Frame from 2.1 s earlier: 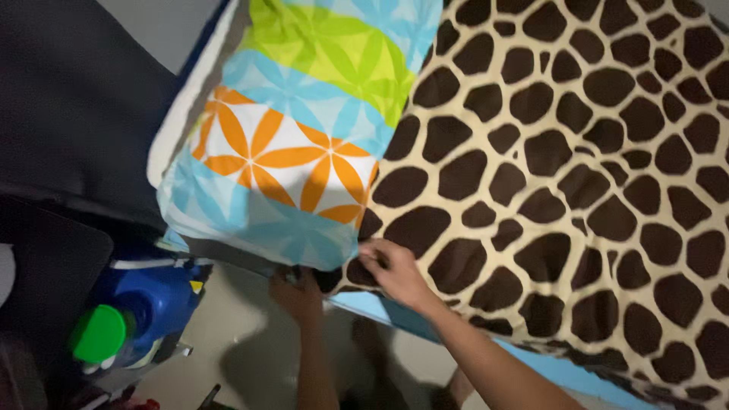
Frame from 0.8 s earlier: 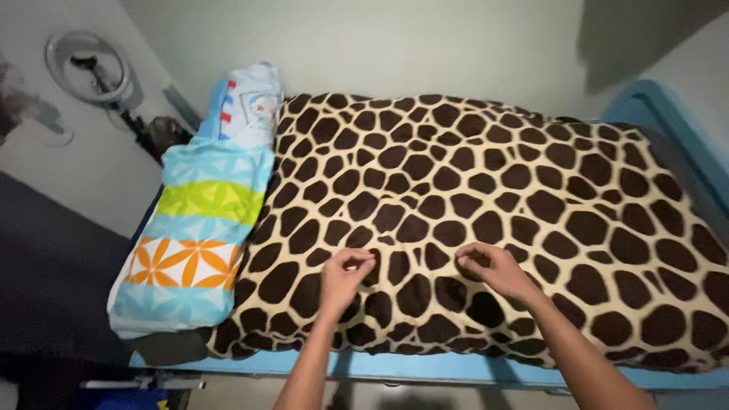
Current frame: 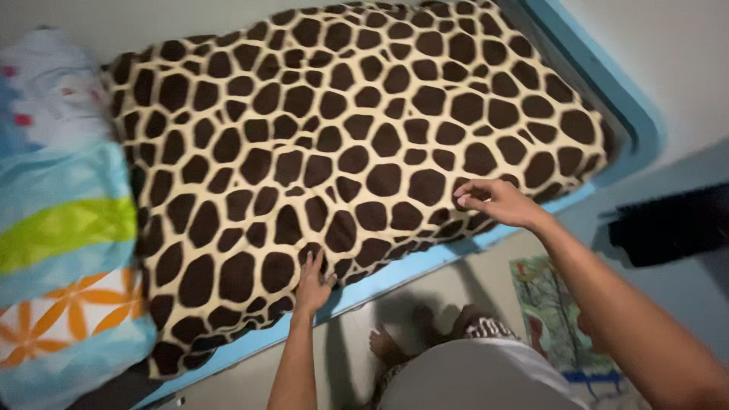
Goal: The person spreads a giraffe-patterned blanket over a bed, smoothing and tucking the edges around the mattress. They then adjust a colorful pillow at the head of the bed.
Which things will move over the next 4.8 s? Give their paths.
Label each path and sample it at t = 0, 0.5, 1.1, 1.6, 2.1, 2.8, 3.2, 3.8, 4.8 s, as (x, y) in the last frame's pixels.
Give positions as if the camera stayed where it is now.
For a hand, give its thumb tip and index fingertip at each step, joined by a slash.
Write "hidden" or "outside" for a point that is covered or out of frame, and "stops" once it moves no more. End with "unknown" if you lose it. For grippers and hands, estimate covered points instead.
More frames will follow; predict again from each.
giraffe-patterned blanket: (336, 171) (336, 171) (338, 146) (357, 138) (402, 117) (408, 128) (419, 124) (405, 135) (363, 156)
left hand: (335, 275)/(321, 246) (359, 239)/(328, 228) (433, 233)/(413, 251) (449, 227)/(434, 228) (553, 151)/(560, 139) (546, 153)/(553, 144) (573, 151)/(572, 141) (586, 160)/(586, 153) (433, 240)/(432, 232)
right hand: (459, 202)/(455, 196) (514, 182)/(509, 181) (585, 170)/(589, 167) (589, 167)/(589, 178) (564, 175)/(574, 165) (557, 196)/(559, 205) (557, 200)/(554, 203) (578, 171)/(583, 171) (501, 172)/(502, 162)

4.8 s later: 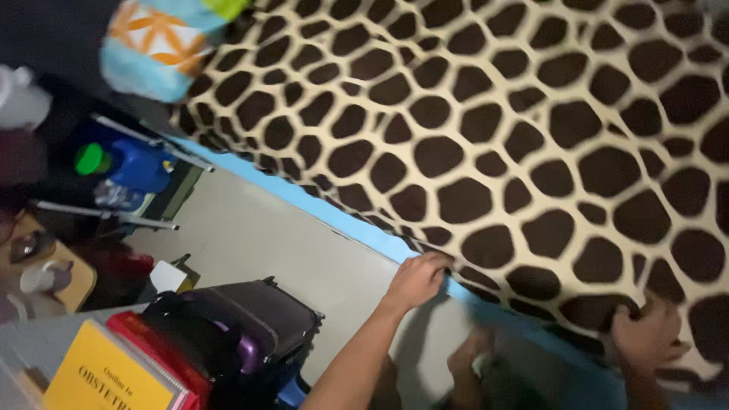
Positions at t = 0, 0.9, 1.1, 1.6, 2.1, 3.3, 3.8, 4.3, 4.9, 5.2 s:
giraffe-patterned blanket: (490, 137) (448, 38) stops
orange, green and aqua floral pillow: (165, 34) (165, 34) (165, 34) (165, 34) outside outside outside outside outside outside
left hand: (442, 270)/(452, 263) (198, 170)/(208, 160) (184, 139)/(193, 132) (168, 83)/(174, 80) (177, 36)/(182, 40) outside outside outside outside outside
right hand: (617, 301)/(636, 294) (316, 114)/(330, 104) (278, 70)/(288, 64) outside outside outside outside outside outside outside

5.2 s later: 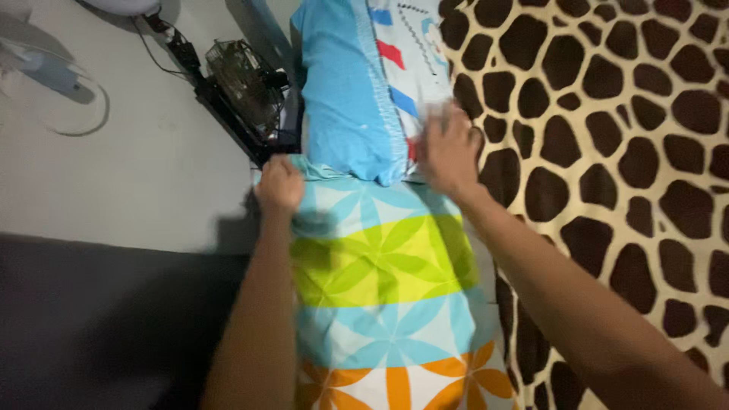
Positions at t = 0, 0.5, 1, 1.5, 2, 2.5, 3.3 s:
orange, green and aqua floral pillow: (390, 313) (386, 317) (363, 322) (372, 316) (394, 307) outside outside
blue and white pillow with red stripes: (374, 85) (379, 37) stops
left hand: (294, 167)/(288, 160) (313, 175)/(303, 178) (294, 218)/(293, 224) (323, 315)/(326, 308) (313, 324)/(315, 320) (534, 396)/(519, 375) outside
right hand: (415, 139)/(432, 102) (367, 228)/(372, 183) (365, 238)/(368, 198) (372, 269)/(376, 223) (468, 325)/(457, 283) outside outside

